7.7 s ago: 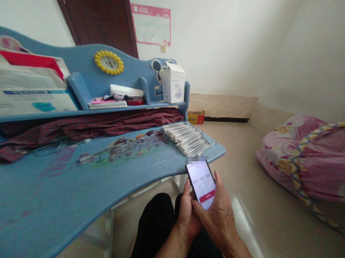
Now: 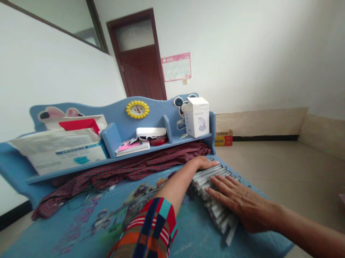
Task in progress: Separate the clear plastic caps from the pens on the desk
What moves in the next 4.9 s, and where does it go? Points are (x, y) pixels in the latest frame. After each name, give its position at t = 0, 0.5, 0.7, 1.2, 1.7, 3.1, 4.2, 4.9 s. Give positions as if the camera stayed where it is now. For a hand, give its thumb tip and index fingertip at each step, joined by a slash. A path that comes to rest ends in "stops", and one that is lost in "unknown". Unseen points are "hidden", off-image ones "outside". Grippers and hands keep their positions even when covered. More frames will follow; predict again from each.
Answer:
pile of clear pens with black ends: (218, 195) (214, 193) (210, 194) (188, 208) (150, 255) (67, 247) outside outside
right hand: (243, 215)/(208, 191) (229, 203)/(200, 184) (225, 201)/(197, 186) (194, 220)/(165, 202) outside outside/(44, 234) outside outside

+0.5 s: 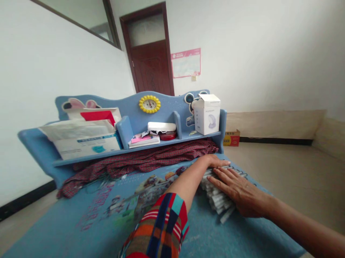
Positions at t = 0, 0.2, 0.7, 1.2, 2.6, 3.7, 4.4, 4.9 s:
pile of clear pens with black ends: (222, 189) (218, 189) (196, 201) (161, 239) (88, 224) (81, 242) (76, 247) (75, 251)
right hand: (237, 200)/(209, 179) (233, 198)/(205, 181) (202, 212)/(175, 193) outside/(133, 239) (72, 257)/(68, 210) outside/(52, 234) outside outside

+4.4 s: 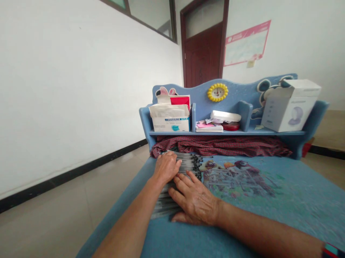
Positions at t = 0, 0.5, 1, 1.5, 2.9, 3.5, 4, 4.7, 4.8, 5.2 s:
left hand: (180, 160)/(177, 160) (183, 162)/(180, 161) (190, 169)/(187, 171) (197, 180)/(195, 178) (202, 171)/(202, 172) stops
right hand: (170, 225)/(169, 192) (182, 229)/(179, 197) (203, 195)/(202, 187) (204, 185)/(201, 182) (220, 161)/(222, 171) (222, 164)/(223, 171) (221, 163)/(223, 172) (221, 163)/(223, 172) (222, 165)/(223, 171) (220, 163)/(223, 172)

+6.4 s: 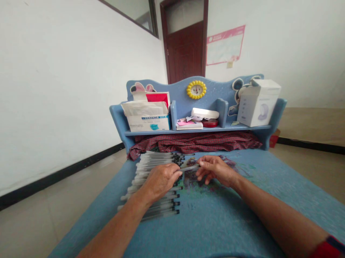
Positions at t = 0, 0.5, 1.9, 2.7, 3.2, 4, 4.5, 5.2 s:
clear plastic pen: (188, 168) (188, 168) (177, 165) (194, 167) (192, 174) (204, 174) (211, 174) (208, 172)
left hand: (181, 172)/(179, 175) (180, 172)/(179, 175) (170, 169)/(169, 171) (183, 174)/(186, 175) (187, 178)/(188, 179) (131, 179)/(129, 192) (207, 189)/(207, 190) (165, 190)/(169, 191)
right hand: (199, 163)/(199, 165) (201, 167)/(202, 164) (209, 157)/(211, 159) (211, 158)/(213, 164) (201, 171)/(206, 177) (234, 164)/(246, 173) (215, 174)/(218, 175) (214, 166)/(216, 170)

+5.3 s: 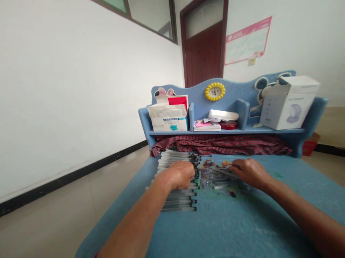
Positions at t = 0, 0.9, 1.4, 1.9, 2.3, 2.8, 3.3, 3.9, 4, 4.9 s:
clear plastic pen: (226, 172) (215, 166) (215, 164) (216, 164) (215, 164) (215, 164) (215, 164) (215, 164) (216, 165) (215, 167)
left hand: (185, 184)/(188, 186) (210, 172)/(210, 171) (207, 166)/(206, 168) (206, 166)/(206, 168) (206, 165)/(205, 168) (206, 165)/(205, 168) (206, 166)/(205, 168) (206, 166)/(205, 169) (205, 166)/(205, 170) (206, 168)/(202, 173)
right hand: (232, 166)/(234, 172) (218, 167)/(225, 180) (229, 162)/(232, 170) (227, 160)/(229, 170) (227, 163)/(229, 167) (227, 158)/(227, 168) (226, 159)/(229, 169) (227, 164)/(229, 166) (229, 166)/(230, 164) (225, 170)/(225, 172)

